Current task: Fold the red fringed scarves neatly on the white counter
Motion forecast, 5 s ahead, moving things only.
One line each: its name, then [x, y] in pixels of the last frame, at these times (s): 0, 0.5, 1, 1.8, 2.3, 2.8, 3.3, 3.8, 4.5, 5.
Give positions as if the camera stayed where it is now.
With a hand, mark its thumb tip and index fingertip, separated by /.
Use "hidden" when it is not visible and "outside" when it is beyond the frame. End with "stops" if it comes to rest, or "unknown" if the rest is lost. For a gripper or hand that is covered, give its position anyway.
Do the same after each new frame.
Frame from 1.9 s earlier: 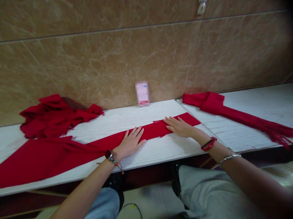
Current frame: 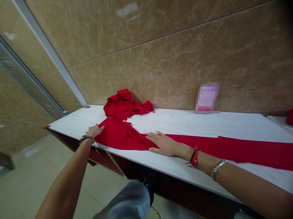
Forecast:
red fringed scarf: [195, 142] [194, 144] [195, 144] [196, 143] [195, 143] [193, 142] [176, 141] [185, 140] [187, 142] [177, 137]
left hand: [105, 126]/[101, 125] [112, 124]/[113, 121] [130, 134]/[138, 129] [126, 134]/[133, 132] [133, 140]/[144, 137] [134, 145]/[144, 136] [158, 142]/[159, 134] [183, 140]/[181, 131] [190, 139]/[185, 129] [199, 133]/[188, 123]
right hand: [149, 150]/[145, 137] [151, 150]/[148, 138] [153, 148]/[146, 143] [160, 146]/[149, 143] [159, 151]/[149, 147] [160, 149]/[152, 143] [183, 145]/[178, 134] [194, 145]/[188, 134] [215, 145]/[206, 137] [231, 146]/[219, 141]

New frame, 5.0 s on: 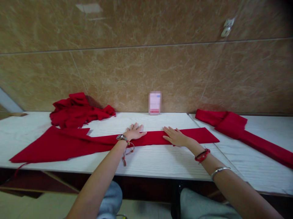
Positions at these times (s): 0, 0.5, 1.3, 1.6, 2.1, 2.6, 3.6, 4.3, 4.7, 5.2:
red fringed scarf: [133, 139] [134, 139] [127, 140] [130, 141] [129, 140] stops
left hand: [147, 133]/[142, 126] [134, 132]/[132, 123] [91, 137]/[96, 135] [88, 148]/[99, 143] [91, 155]/[104, 139] [128, 143]/[128, 135] [141, 141]/[139, 132] [138, 133]/[139, 132] [134, 135]/[133, 134] [135, 134]/[135, 134]
right hand: [168, 139]/[162, 137] [147, 137]/[145, 128] [138, 142]/[129, 140] [141, 144]/[129, 144] [140, 146]/[129, 145] [138, 152]/[134, 141] [186, 136]/[181, 134] [152, 147]/[147, 139] [144, 143]/[141, 144] [141, 142]/[139, 142]

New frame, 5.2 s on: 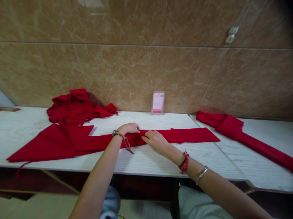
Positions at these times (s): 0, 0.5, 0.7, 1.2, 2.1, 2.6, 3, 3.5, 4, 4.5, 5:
red fringed scarf: [132, 139] [132, 138] [133, 138] [136, 137] [170, 128] [155, 134] [154, 133] [155, 133] [155, 136] [155, 135] [156, 134]
left hand: [139, 133]/[139, 133] [140, 130]/[141, 130] [142, 131]/[144, 129] [146, 128]/[148, 125] [197, 104]/[199, 101] [203, 123]/[205, 123] [201, 122]/[200, 123] [207, 120]/[205, 122] [207, 125]/[202, 127] [208, 121]/[204, 122] [210, 119]/[207, 121]
right hand: [146, 141]/[144, 141] [149, 140]/[148, 141] [150, 139]/[148, 141] [151, 139]/[150, 140] [212, 114]/[202, 110] [217, 133]/[208, 130] [217, 132]/[208, 129] [224, 130]/[216, 127] [221, 134]/[215, 131] [223, 132]/[216, 129] [223, 132]/[216, 128]

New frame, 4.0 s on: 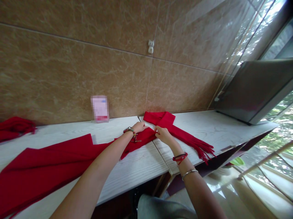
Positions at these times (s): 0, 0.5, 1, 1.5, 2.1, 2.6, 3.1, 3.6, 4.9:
red fringed scarf: [94, 153] [95, 152] [98, 150] [93, 147] [76, 152] [63, 160] [65, 160] [63, 161] [71, 163]
left hand: [149, 127]/[146, 129] [149, 123]/[147, 125] [150, 121]/[149, 123] [145, 122]/[146, 121] [124, 152]/[129, 142] [118, 156]/[120, 142] [116, 158]/[120, 146] [116, 158]/[117, 144] outside
right hand: [157, 134]/[154, 132] [158, 132]/[154, 130] [159, 131]/[155, 129] [157, 126]/[151, 122] [141, 142]/[138, 140] [126, 145]/[123, 141] [142, 133]/[141, 126] [122, 150]/[119, 143] [69, 167]/[63, 158]

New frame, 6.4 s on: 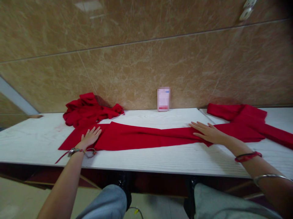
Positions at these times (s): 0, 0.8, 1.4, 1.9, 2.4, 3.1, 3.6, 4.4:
left hand: [100, 130]/[99, 127] [121, 130]/[123, 125] [107, 144]/[115, 139] [134, 145]/[148, 139] [129, 146]/[149, 143] [165, 151]/[166, 141] [178, 141]/[181, 134] [187, 138]/[187, 130]
right hand: [194, 134]/[188, 127] [175, 135]/[172, 133] [184, 140]/[173, 137] [183, 142]/[172, 140] [185, 143]/[173, 140] [185, 145]/[178, 135] [199, 133]/[196, 124] [197, 134]/[189, 127]

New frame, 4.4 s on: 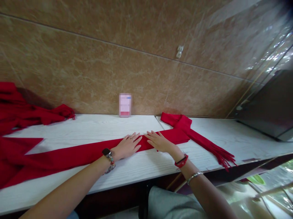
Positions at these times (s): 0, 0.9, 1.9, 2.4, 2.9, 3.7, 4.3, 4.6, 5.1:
red fringed scarf: [112, 148] [108, 147] [104, 150] [98, 153] [102, 151] [101, 153] [102, 153] [102, 153] [107, 151]
left hand: [141, 146]/[143, 138] [140, 147]/[142, 139] [138, 151]/[136, 139] [109, 161]/[110, 146] [108, 161]/[109, 145] [95, 157]/[95, 143] [87, 158]/[88, 144] [87, 158]/[89, 145] [93, 155]/[93, 143]
right hand: [150, 141]/[145, 135] [151, 140]/[146, 134] [142, 145]/[140, 137] [123, 150]/[119, 143] [118, 154]/[113, 146] [101, 155]/[100, 144] [92, 159]/[91, 147] [108, 154]/[103, 147] [125, 147]/[121, 139]

